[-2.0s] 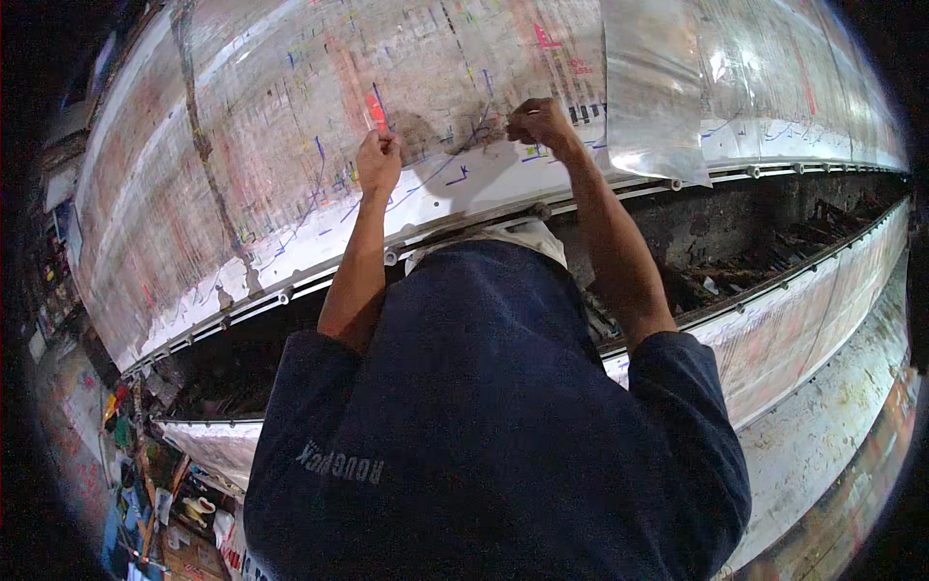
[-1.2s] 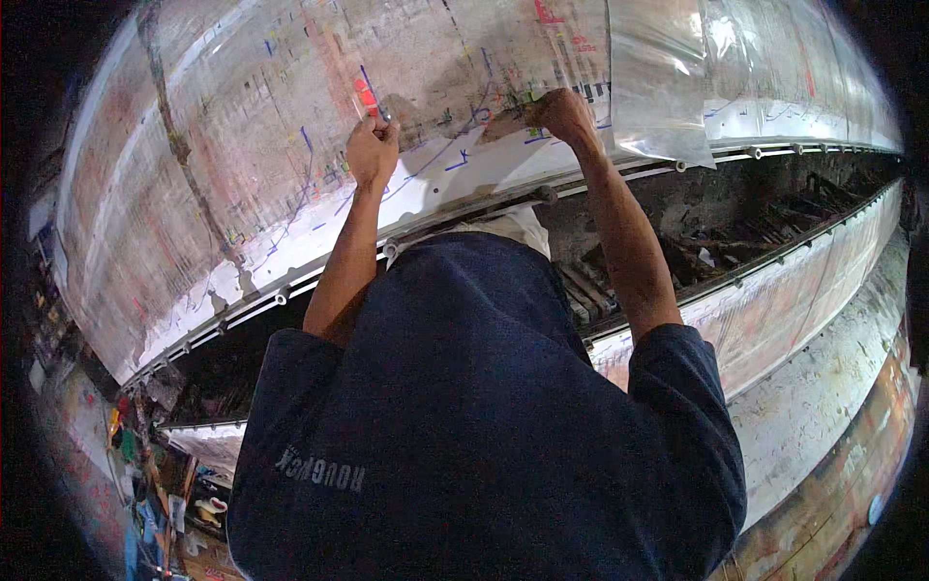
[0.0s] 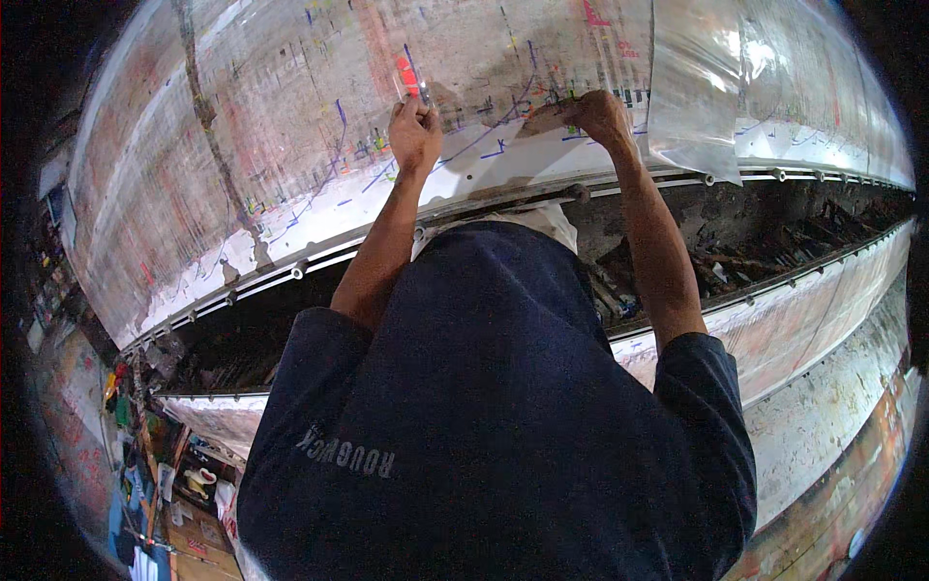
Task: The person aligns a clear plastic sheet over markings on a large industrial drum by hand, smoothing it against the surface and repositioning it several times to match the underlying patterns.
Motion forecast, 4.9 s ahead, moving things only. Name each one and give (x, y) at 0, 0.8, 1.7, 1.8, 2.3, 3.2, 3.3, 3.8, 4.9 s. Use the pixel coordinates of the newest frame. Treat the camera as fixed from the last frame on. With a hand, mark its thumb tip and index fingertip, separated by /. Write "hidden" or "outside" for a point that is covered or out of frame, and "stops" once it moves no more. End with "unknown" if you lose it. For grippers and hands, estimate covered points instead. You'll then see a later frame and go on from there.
stack of clear plastic sheets: (694, 87) (694, 87) (694, 87) (696, 68) (671, 64) (723, 58) (744, 50) (794, 62) (780, 64)
single clear plastic sheet: hidden hidden hidden hidden (719, 93) (849, 128) (862, 141) (857, 116) (621, 44)
left hand: (435, 113)/(426, 118) (437, 113)/(428, 105) (571, 111)/(564, 101) (611, 115)/(605, 102) (627, 99)/(590, 76) (701, 86)/(691, 60) (729, 79)/(721, 53) (807, 93)/(797, 110) (578, 88)/(558, 87)
right hand: (566, 114)/(580, 111) (565, 111)/(582, 112) (640, 101)/(645, 98) (696, 110)/(705, 105) (755, 130)/(762, 115) (888, 165)/(888, 156) unknown

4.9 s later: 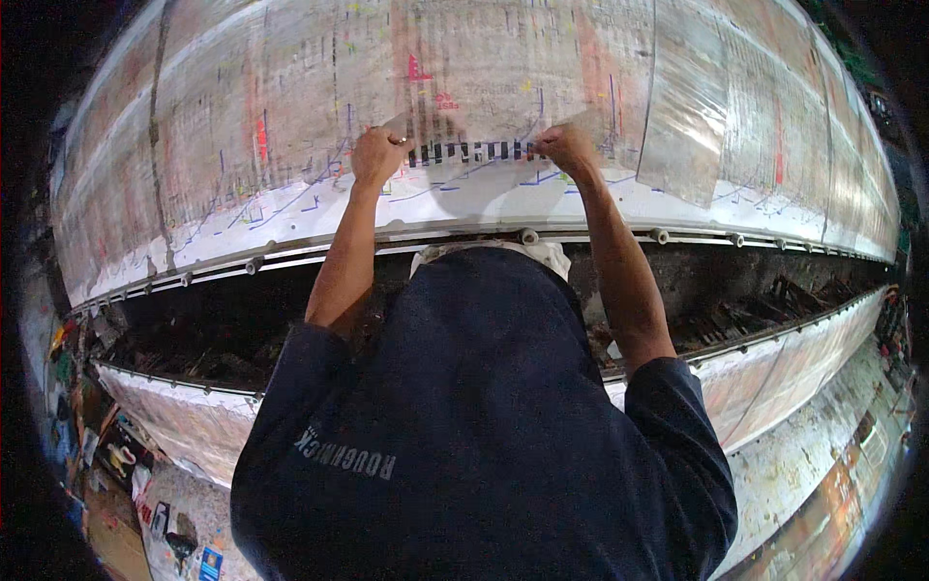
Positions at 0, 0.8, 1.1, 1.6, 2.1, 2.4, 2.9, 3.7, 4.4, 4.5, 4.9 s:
stack of clear plastic sheets: (687, 102) (687, 102) (687, 102) (687, 102) (687, 102) (687, 102) (687, 102) (703, 108) (752, 136) stops
single clear plastic sheet: (472, 94) (478, 100) (477, 100) (477, 102) (478, 101) (488, 94) (521, 72) hidden hidden hidden hidden
left hand: (416, 142)/(400, 142) (418, 140)/(401, 145) (419, 140)/(401, 143) (419, 142)/(402, 146) (420, 141)/(405, 141) (481, 117)/(477, 91) (504, 96)/(489, 60) (666, 144)/(644, 133) (717, 156)/(720, 130) (717, 158)/(721, 131) (718, 159)/(721, 140)
right hand: (536, 147)/(540, 146) (535, 147)/(544, 149) (537, 150)/(548, 151) (540, 151)/(550, 150) (544, 148)/(550, 147) (541, 151)/(549, 120) (630, 161)/(635, 144) (744, 179)/(741, 169) (746, 205)/(762, 200) (748, 188)/(759, 181) (727, 141)/(721, 147)

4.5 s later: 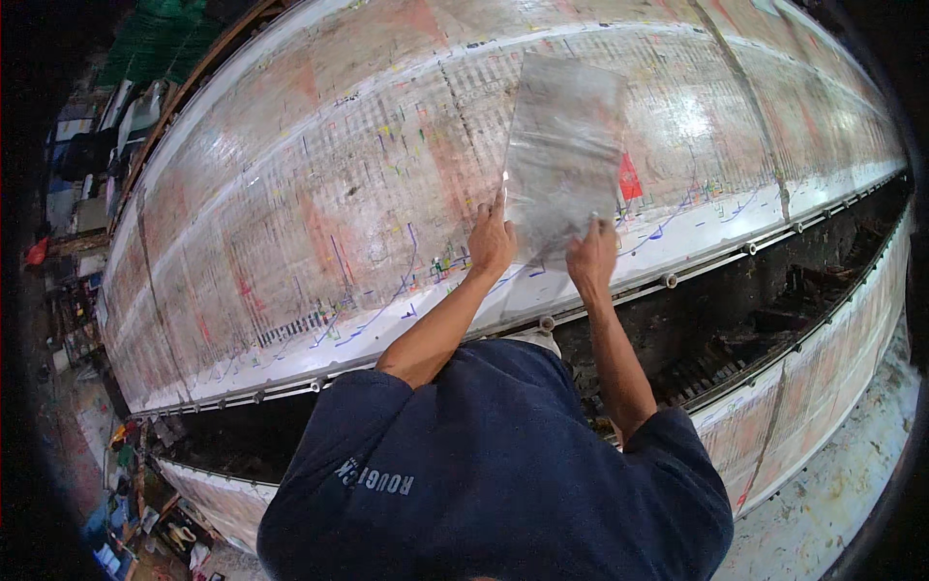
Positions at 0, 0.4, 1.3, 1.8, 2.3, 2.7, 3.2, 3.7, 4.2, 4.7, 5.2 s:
stack of clear plastic sheets: (563, 157) (565, 159) (574, 160) (557, 182) (580, 171) (549, 172) stops
single clear plastic sheet: hidden hidden hidden (566, 126) (710, 119) (533, 177) (369, 228) (368, 247) stops
left hand: (509, 226)/(499, 191) (512, 226)/(509, 200) (525, 213)/(515, 210) (495, 210)/(477, 187) (546, 204)/(521, 192) (447, 186)/(467, 186) (332, 257)/(331, 256) (341, 306)/(336, 306) stops
right hand: (579, 233)/(595, 214) (519, 195)/(527, 203) (525, 196)/(528, 200) (605, 174)/(605, 166) (815, 94)/(812, 89) (564, 228)/(571, 228) (424, 261)/(426, 264) (430, 271)/(441, 264) (423, 282)/(437, 274) stops

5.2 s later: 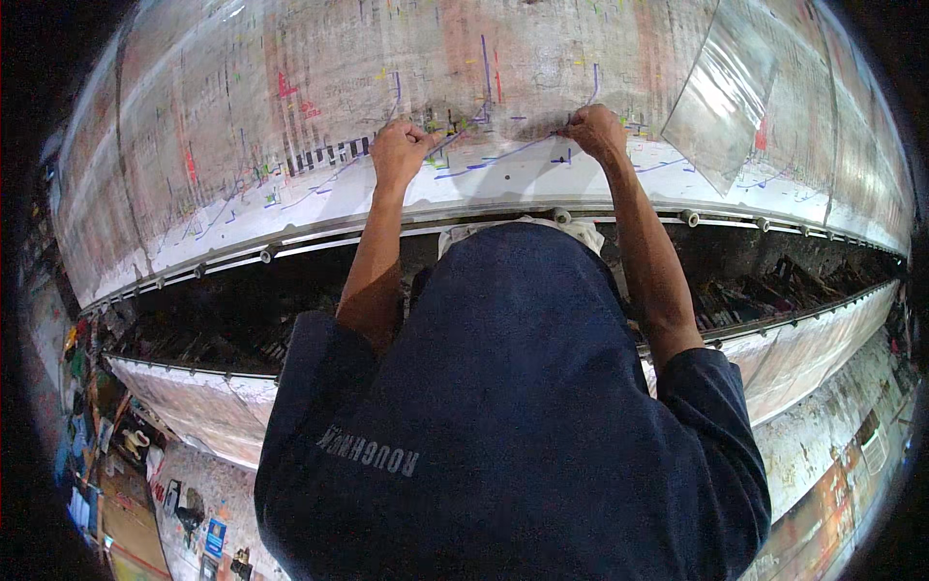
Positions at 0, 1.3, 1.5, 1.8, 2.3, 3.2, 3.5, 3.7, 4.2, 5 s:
stack of clear plastic sheets: (721, 90) (716, 83) (719, 80) (798, 119) (782, 122) (777, 114) (776, 114) (774, 113) (773, 114) (780, 121)
single clear plastic sheet: hidden hidden hidden hidden hidden hidden hidden hidden (812, 151) (698, 128)
left hand: (438, 138)/(421, 141) (669, 116)/(648, 83) (656, 105)/(629, 75) (746, 123)/(745, 93) (739, 139)/(741, 107) (735, 142)/(739, 122) (739, 145)/(739, 133) (739, 147)/(742, 129) (740, 149)/(741, 130) (690, 108)/(692, 110)
right hand: (562, 130)/(575, 128) (706, 160)/(724, 164) (712, 152)/(712, 142) (803, 176)/(807, 155) (759, 182)/(771, 178) (748, 114)/(738, 116) (740, 113)/(734, 118) (736, 113)/(731, 115) (845, 158)/(840, 160) (721, 163)/(724, 159)

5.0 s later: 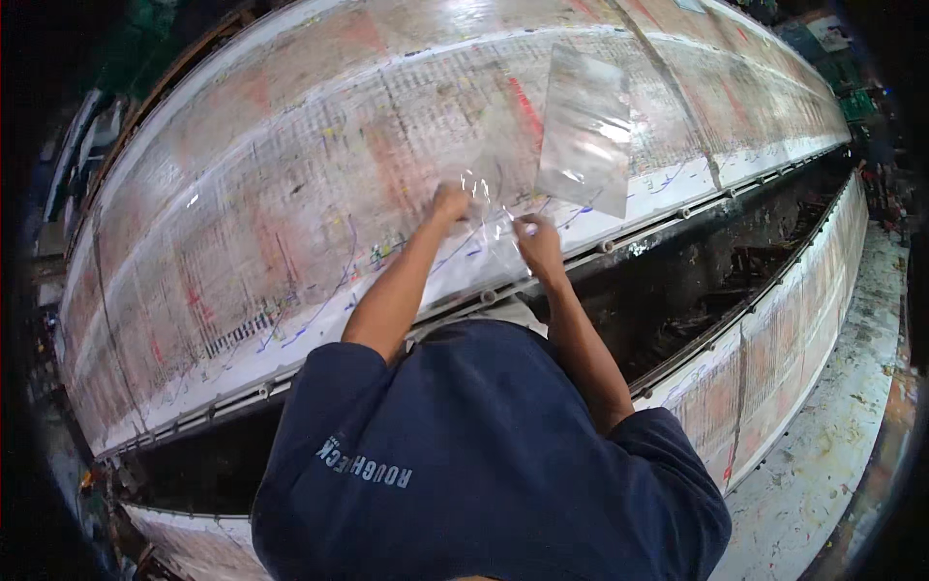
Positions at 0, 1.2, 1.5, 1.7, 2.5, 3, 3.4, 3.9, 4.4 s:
single clear plastic sheet: (491, 203) (413, 192) (416, 193) (415, 196) (416, 196) (413, 198) (419, 196) (406, 181) hidden
left hand: (479, 189)/(486, 189) (371, 225)/(358, 234) (372, 226)/(358, 235) (370, 227)/(357, 236) (374, 227)/(360, 236) (372, 230)/(359, 236) (422, 200)/(414, 177) (414, 176)/(394, 148) (543, 195)/(526, 175)
right hand: (514, 223)/(526, 216) (471, 219)/(480, 214) (471, 221)/(481, 215) (469, 224)/(481, 217) (471, 222)/(482, 216) (470, 224)/(480, 217) (438, 237)/(450, 200) (434, 250)/(446, 210) (610, 201)/(627, 198)

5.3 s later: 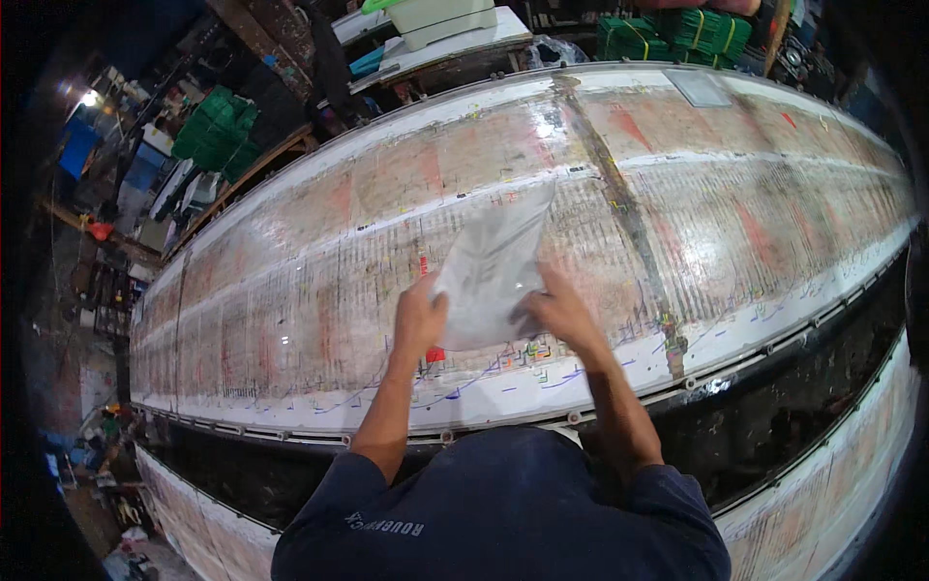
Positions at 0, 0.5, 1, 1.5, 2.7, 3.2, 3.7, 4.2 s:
stack of clear plastic sheets: (493, 269) (600, 267) (609, 264) stops
single clear plastic sheet: hidden hidden hidden hidden (589, 297) (645, 287) (491, 311) (437, 321)
left hand: (444, 298)/(438, 278) (555, 316)/(546, 289) (553, 337)/(550, 306) (558, 336)/(552, 307) (550, 311)/(538, 297) (590, 343)/(578, 290) (447, 326)/(452, 324) (393, 344)/(399, 335)
right hand: (528, 302)/(523, 266) (622, 342)/(636, 321) (564, 302)/(567, 306) (556, 305)/(562, 310) (607, 296)/(612, 295) (705, 237)/(704, 239) (503, 358)/(518, 368) (441, 378)/(459, 363)

